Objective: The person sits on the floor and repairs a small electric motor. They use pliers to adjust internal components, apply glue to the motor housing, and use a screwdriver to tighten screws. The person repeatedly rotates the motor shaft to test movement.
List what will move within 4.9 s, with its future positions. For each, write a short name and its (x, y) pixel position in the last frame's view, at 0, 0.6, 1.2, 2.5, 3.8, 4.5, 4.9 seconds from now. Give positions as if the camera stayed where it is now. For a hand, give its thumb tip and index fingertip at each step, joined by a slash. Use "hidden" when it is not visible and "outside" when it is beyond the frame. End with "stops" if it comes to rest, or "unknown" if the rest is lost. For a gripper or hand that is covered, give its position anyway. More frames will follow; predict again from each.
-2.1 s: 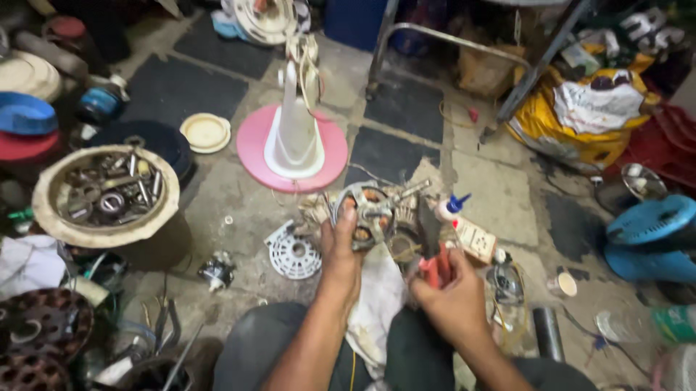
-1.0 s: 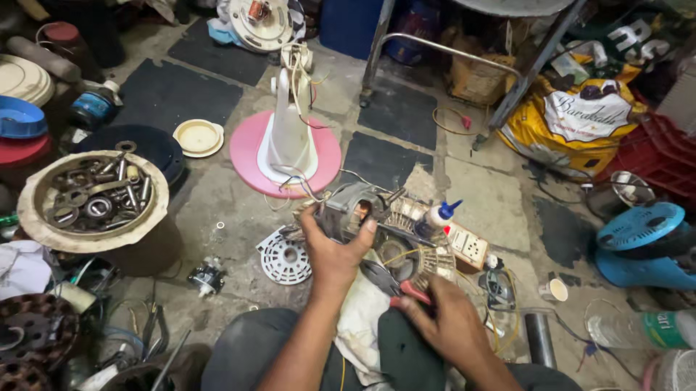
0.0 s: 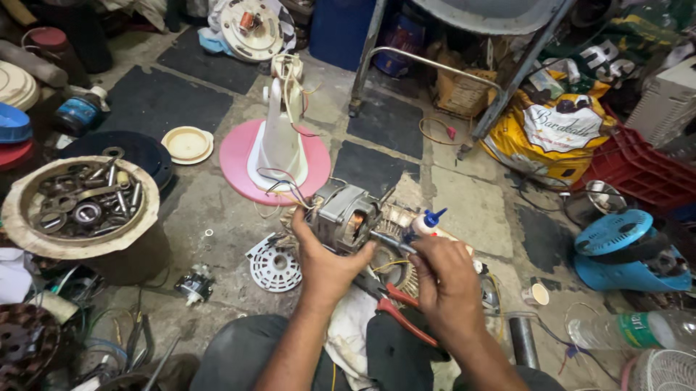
right hand: (415, 259)/(418, 251) (411, 265)/(414, 259) (420, 247)/(420, 281) (422, 238)/(411, 271) (421, 241)/(420, 266) (419, 249)/(406, 259) (416, 265)/(420, 255)

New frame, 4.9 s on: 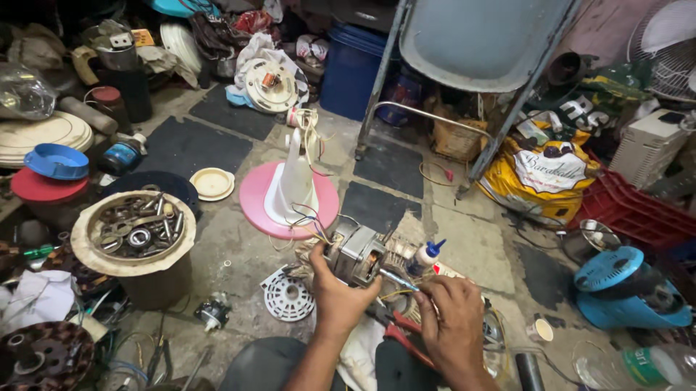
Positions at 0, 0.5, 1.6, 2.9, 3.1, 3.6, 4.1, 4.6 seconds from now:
small metal electric fan motor: (358, 256) (355, 260) (348, 261) (433, 299) (427, 300) (402, 289) (403, 304) (397, 306)
left hand: (380, 277)/(326, 240) (377, 281)/(320, 249) (372, 278)/(317, 250) (402, 324)/(380, 253) (421, 348)/(385, 258) (427, 317)/(386, 276) (412, 334)/(384, 275) (401, 330)/(383, 274)
right hand: (421, 299)/(425, 290) (425, 291)/(419, 311) (419, 298)/(424, 287) (470, 304)/(430, 285) (468, 304)/(429, 288) (433, 319)/(422, 299) (428, 343)/(433, 256) (408, 329)/(403, 267)

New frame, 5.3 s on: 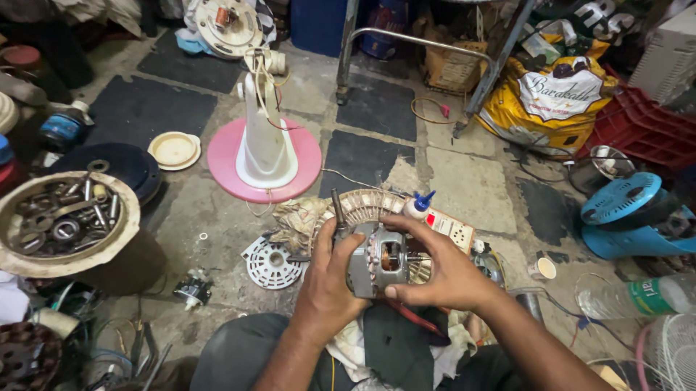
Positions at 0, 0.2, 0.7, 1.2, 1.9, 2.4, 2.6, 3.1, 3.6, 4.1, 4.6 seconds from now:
small metal electric fan motor: (373, 261) (373, 263) (374, 263) (370, 261) (367, 255) (328, 234) (315, 230) (315, 228) (330, 230) (337, 244) (328, 246)
left hand: (375, 288)/(358, 233) (376, 287)/(360, 239) (375, 289)/(357, 236) (378, 289)/(359, 238) (375, 284)/(341, 230) (352, 260)/(304, 223) (340, 252)/(304, 223) (300, 239)/(328, 218) (309, 237)/(336, 221) (320, 244)/(306, 219) (284, 232)/(323, 222)
right hand: (394, 294)/(385, 222) (400, 301)/(389, 224) (397, 302)/(390, 224) (388, 298)/(384, 226) (499, 240)/(595, 186) outside (655, 247)/(694, 211) (600, 264)/(624, 222) (326, 283)/(369, 201) (339, 288)/(358, 215) (330, 297)/(362, 211)

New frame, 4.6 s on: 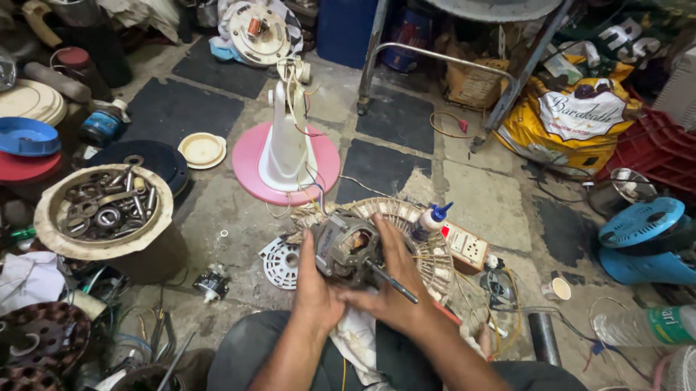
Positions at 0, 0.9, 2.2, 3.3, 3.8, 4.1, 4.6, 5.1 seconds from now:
small metal electric fan motor: (347, 249) (343, 248) (346, 246) (343, 251) (331, 240) (330, 238) (344, 233) (344, 231)
left hand: (305, 232)/(343, 225) (315, 227)/(337, 220) (311, 228)/(337, 222) (313, 229)/(338, 224) (320, 233)/(314, 227) (321, 233)/(310, 226) (330, 239)/(326, 226) (336, 237)/(318, 225)
right hand: (346, 299)/(383, 217) (340, 280)/(364, 220) (339, 283)/(363, 222) (336, 284)/(359, 218) (430, 285)/(437, 261) (426, 317)/(432, 291) (375, 293)/(408, 235) (359, 264)/(377, 215)

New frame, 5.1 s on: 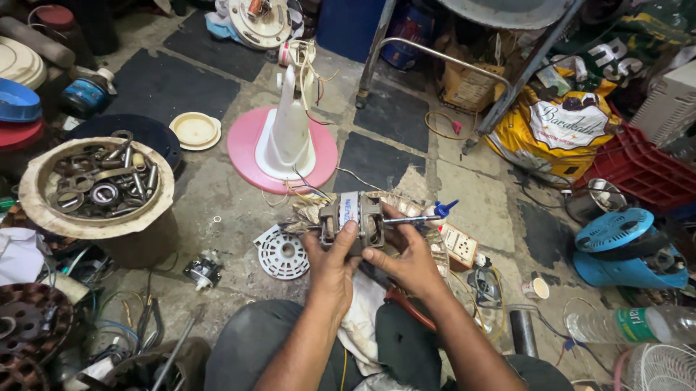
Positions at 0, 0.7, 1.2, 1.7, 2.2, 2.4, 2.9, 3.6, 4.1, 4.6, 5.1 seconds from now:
small metal electric fan motor: (353, 222) (371, 232) (364, 230) (372, 230) (367, 235) (369, 237) (362, 227) (364, 230) (370, 236) (385, 240) (379, 239)
left hand: (349, 227)/(326, 214) (345, 225)/(366, 219) (343, 224)/(355, 218) (350, 223)/(360, 214) (351, 228)/(361, 221) (350, 229)/(352, 218) (348, 226)/(349, 212) (354, 229)/(357, 213) (339, 223)/(372, 222) (359, 232)/(387, 233) (343, 226)/(379, 225)
right hand: (367, 255)/(384, 208) (362, 263)/(389, 202) (355, 264)/(378, 203) (367, 264)/(393, 202) (361, 271)/(386, 210) (359, 273)/(386, 215) (409, 277)/(426, 234) (630, 264)/(592, 236) (385, 290)/(417, 225) (369, 267)/(404, 205) (375, 271)/(410, 217)

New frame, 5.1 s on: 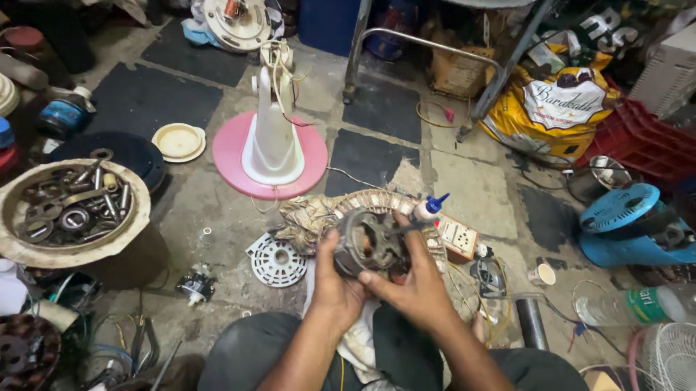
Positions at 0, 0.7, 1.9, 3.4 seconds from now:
small metal electric fan motor: (368, 243) (347, 242) (339, 238) (373, 249)
red-handled pliers: (381, 292) (390, 291) (397, 307) (453, 306)
left hand: (329, 232)/(368, 228) (308, 236)/(351, 236) (300, 236)/(345, 230) (348, 238)/(376, 246)
right hand: (364, 278)/(398, 217) (401, 266)/(392, 252) (402, 322)/(402, 282) (432, 319)/(448, 284)

